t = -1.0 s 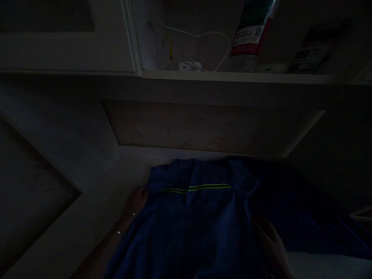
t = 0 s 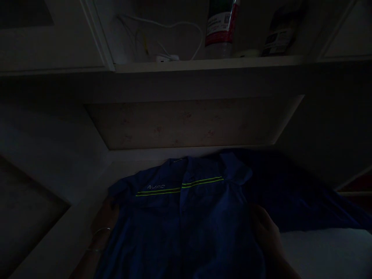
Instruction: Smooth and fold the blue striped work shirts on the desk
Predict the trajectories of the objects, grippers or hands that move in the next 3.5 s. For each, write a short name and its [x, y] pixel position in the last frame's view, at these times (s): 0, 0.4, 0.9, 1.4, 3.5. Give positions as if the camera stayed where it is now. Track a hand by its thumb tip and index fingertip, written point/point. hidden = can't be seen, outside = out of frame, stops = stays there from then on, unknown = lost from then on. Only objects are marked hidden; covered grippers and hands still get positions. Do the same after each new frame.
left hand: [117, 202]/[114, 199] [118, 201]/[116, 201] [118, 202]/[116, 202] [119, 202]/[117, 203] [148, 171]/[145, 167]
right hand: [251, 210]/[250, 206] [250, 209]/[249, 206] [247, 207]/[248, 207] [247, 209]/[248, 207] [195, 160]/[196, 159]

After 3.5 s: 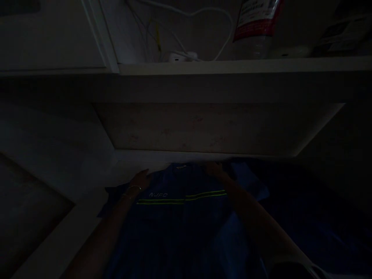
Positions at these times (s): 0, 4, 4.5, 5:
blue work shirt with yellow-green stripes: [183, 229] hidden hidden [177, 259]

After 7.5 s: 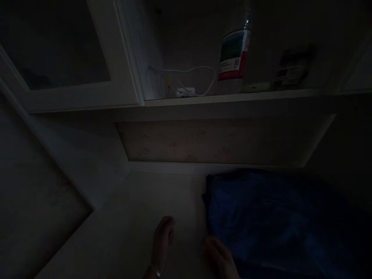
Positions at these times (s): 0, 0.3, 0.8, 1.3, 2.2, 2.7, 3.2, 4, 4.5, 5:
left hand: [173, 219]/[171, 228] [187, 215]/[183, 225] [189, 221]/[186, 224] stops
right hand: [206, 243]/[203, 248] [186, 224]/[184, 233] [187, 224]/[184, 237] [186, 222]/[183, 237] [185, 223]/[183, 239] [186, 225]/[183, 238] [185, 224]/[182, 238] [186, 224]/[182, 238] [185, 223]/[182, 239] [185, 223]/[182, 235]

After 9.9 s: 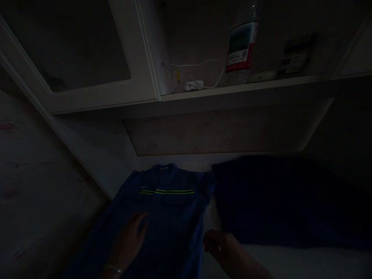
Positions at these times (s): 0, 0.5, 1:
blue work shirt with yellow-green stripes: [154, 225] [160, 193] [169, 190]
left hand: [144, 222]/[148, 215] [197, 178]/[194, 173] [224, 182]/[220, 184]

